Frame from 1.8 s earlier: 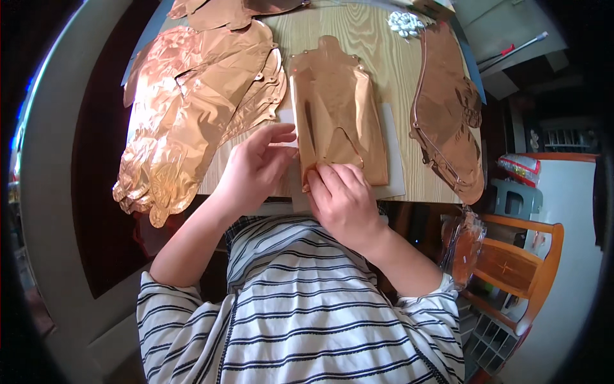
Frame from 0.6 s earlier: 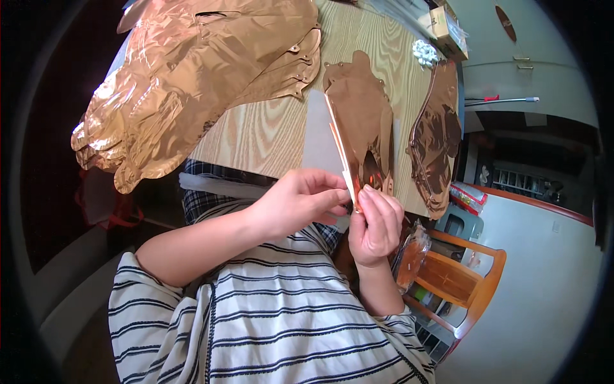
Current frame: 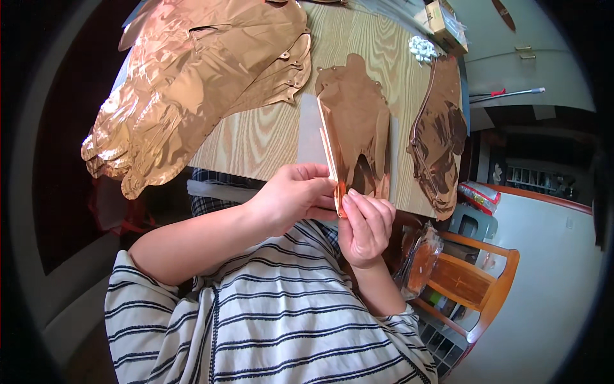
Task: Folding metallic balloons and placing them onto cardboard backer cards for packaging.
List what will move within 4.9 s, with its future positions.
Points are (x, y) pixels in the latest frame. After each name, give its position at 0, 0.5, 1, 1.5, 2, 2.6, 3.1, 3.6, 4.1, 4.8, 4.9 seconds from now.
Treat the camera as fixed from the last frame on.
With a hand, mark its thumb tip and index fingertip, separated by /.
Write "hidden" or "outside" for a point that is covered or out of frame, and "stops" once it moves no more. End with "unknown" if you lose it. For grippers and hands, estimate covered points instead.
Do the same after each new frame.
rose gold foil balloon: (357, 134) (350, 140) (341, 127) (344, 124) (347, 115) (357, 111) (368, 95) (362, 101) (363, 103) (371, 104) (372, 104)
left hand: (334, 177)/(341, 179) (326, 174)/(324, 160) (308, 153)/(305, 132) (305, 151)/(300, 124) (308, 139)/(313, 132) (312, 112)/(316, 112) (313, 112)/(318, 105) (315, 109)/(316, 78) (322, 107)/(313, 78) (317, 105)/(329, 72) (318, 100)/(332, 75)
right hand: (342, 210)/(345, 195) (368, 195)/(379, 179) (388, 171)/(378, 167) (384, 167)/(378, 174) (376, 158)/(376, 171) (371, 168)/(375, 178) (320, 141)/(339, 102) (306, 148)/(330, 108) (305, 150)/(325, 110) (328, 140)/(341, 108) (336, 141)/(353, 110)

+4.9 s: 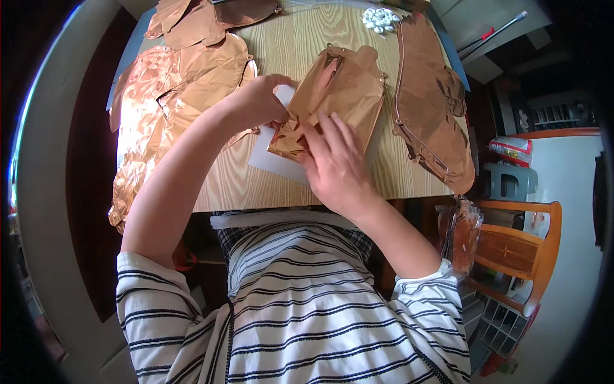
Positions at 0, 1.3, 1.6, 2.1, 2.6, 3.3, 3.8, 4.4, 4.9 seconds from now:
rose gold foil balloon: (336, 101) (329, 105) (331, 105) (328, 105) (329, 105) (329, 107) (329, 109) (328, 102) (322, 104)
left hand: (283, 118)/(292, 88) (281, 125)/(277, 85) (281, 135)/(294, 122) (283, 143)/(292, 124) (283, 145)/(293, 123) (283, 160)/(294, 123) stops
right hand: (309, 153)/(314, 117) (293, 162)/(296, 131) (289, 162)/(297, 136) (290, 175)/(293, 152) (288, 180)/(291, 158) (318, 193)/(336, 163) (335, 194)/(356, 166) (302, 167)/(330, 118) (322, 132)/(349, 94)

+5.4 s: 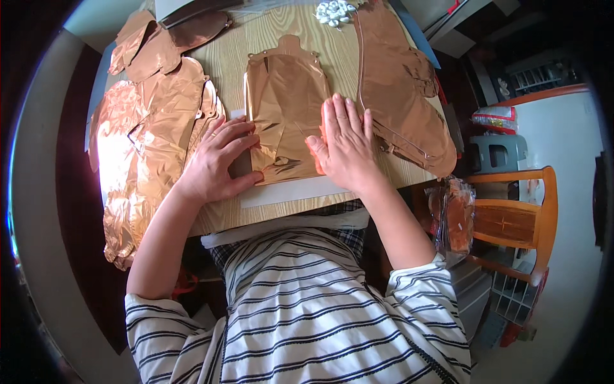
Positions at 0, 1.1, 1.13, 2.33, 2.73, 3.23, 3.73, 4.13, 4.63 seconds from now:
rose gold foil balloon: (287, 112) (291, 131) (290, 131) (288, 113) (289, 114) (288, 113) (287, 114) (289, 116) (308, 163)
grey cardboard backer card: (286, 190) (286, 190) (286, 190) (286, 190) (286, 190) (286, 190) (286, 190) (286, 190) (313, 247)
left hand: (253, 175)/(257, 136) (258, 175)/(258, 138) (257, 175)/(257, 138) (252, 173)/(259, 141) (248, 171)/(259, 141) (247, 165)/(258, 140) (247, 165)/(258, 139) (253, 175)/(258, 142) (269, 230)/(273, 198)
right hand: (310, 138)/(333, 99) (245, 104)/(243, 69) (244, 106)/(243, 69) (270, 203)/(265, 176) (270, 203)/(263, 183) (271, 186)/(267, 174) (270, 202)/(263, 175) (295, 206)/(295, 191) (362, 206)/(349, 212)

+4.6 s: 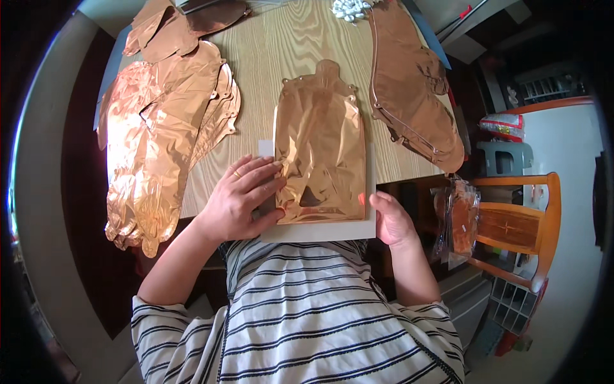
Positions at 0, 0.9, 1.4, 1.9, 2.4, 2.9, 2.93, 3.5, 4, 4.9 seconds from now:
rose gold foil balloon: (319, 149) (324, 189) (322, 198) (326, 220) (324, 260) (317, 220) (314, 207) (322, 162) (327, 157) (318, 162)
grey cardboard backer card: (321, 229) (317, 275) (317, 284) (266, 267) (263, 290) (318, 281) (316, 265) (321, 209) (289, 221) (314, 212)
left hand: (277, 213)/(283, 181) (281, 203)/(260, 144) (275, 210)/(262, 156) (271, 222)/(277, 205) (267, 259)/(265, 244) (265, 183)/(257, 187) (267, 173)/(260, 176) (311, 180)/(309, 130) (305, 180)/(307, 132) (300, 184)/(304, 133)
right hand: (371, 194)/(357, 200) (374, 212)/(368, 197) (371, 196)/(382, 158) (377, 224)/(373, 209) (374, 250)/(369, 232) (362, 183)/(360, 181) (356, 171)/(354, 170) (347, 129)/(350, 123) (302, 231)/(308, 183) (327, 215)/(311, 222)

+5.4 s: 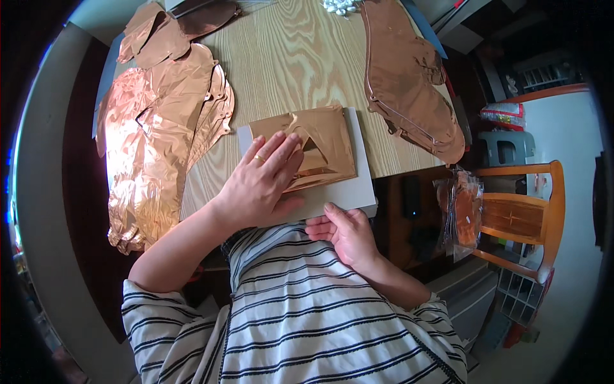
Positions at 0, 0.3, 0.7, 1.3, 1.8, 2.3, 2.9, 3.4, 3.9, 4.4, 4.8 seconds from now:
rose gold foil balloon: (312, 151) (309, 153) (303, 151) (302, 177) (301, 189) (303, 184) (305, 175) (301, 141) (289, 146) (291, 143) (316, 143)
grey cardboard backer card: (317, 199) (315, 203) (314, 199) (314, 231) (313, 245) (312, 237) (313, 228) (300, 193) (295, 199) (299, 194) (310, 194)
left hand: (298, 198)/(300, 150) (290, 193)/(293, 163) (289, 173)/(286, 156) (274, 163)/(270, 147) (287, 151)/(280, 158) (287, 145)/(281, 151) (286, 136)/(270, 145) (286, 107)/(269, 109) (286, 112)/(269, 114) (265, 110)/(255, 94) (312, 162)/(304, 109)
right hand: (328, 203)/(316, 215) (331, 210)/(321, 226) (378, 183)/(361, 184) (343, 194)/(339, 184) (344, 209)/(341, 201) (345, 206)/(343, 196) (350, 189)/(349, 187) (338, 146)/(356, 111) (284, 140)/(309, 96) (312, 123)/(339, 90) (371, 190)/(372, 199)

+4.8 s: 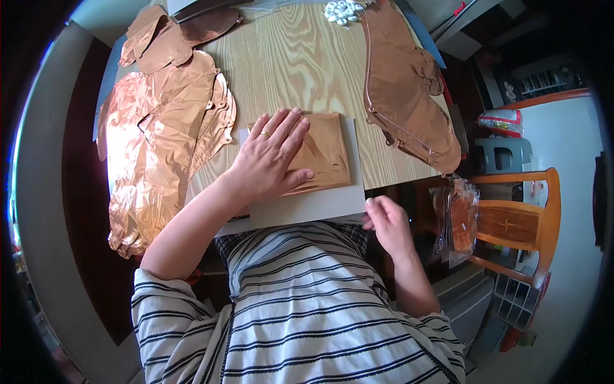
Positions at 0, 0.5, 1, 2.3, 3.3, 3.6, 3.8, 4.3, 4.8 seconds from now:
rose gold foil balloon: (315, 154) (313, 162) (316, 173) (299, 176) (288, 154) (298, 162) (299, 162) (291, 163) (302, 161)
grey cardboard backer card: (309, 204) (309, 213) (306, 226) (299, 229) (291, 223) (299, 216) stops
left hand: (310, 172)/(303, 120) (316, 191)/(323, 128) (317, 198)/(323, 139) (289, 138)/(270, 132) (305, 187)/(296, 139) (304, 190)/(296, 141) (302, 192)/(291, 141) (291, 188)/(267, 136) (300, 199)/(283, 145)
right hand: (367, 199)/(368, 208) (358, 194)/(351, 199) (340, 197)/(347, 201) (341, 198)/(351, 192) (282, 170)/(292, 131) (301, 162)/(316, 122) (305, 160)/(319, 120) (306, 161)/(320, 121) (352, 162)/(363, 145)

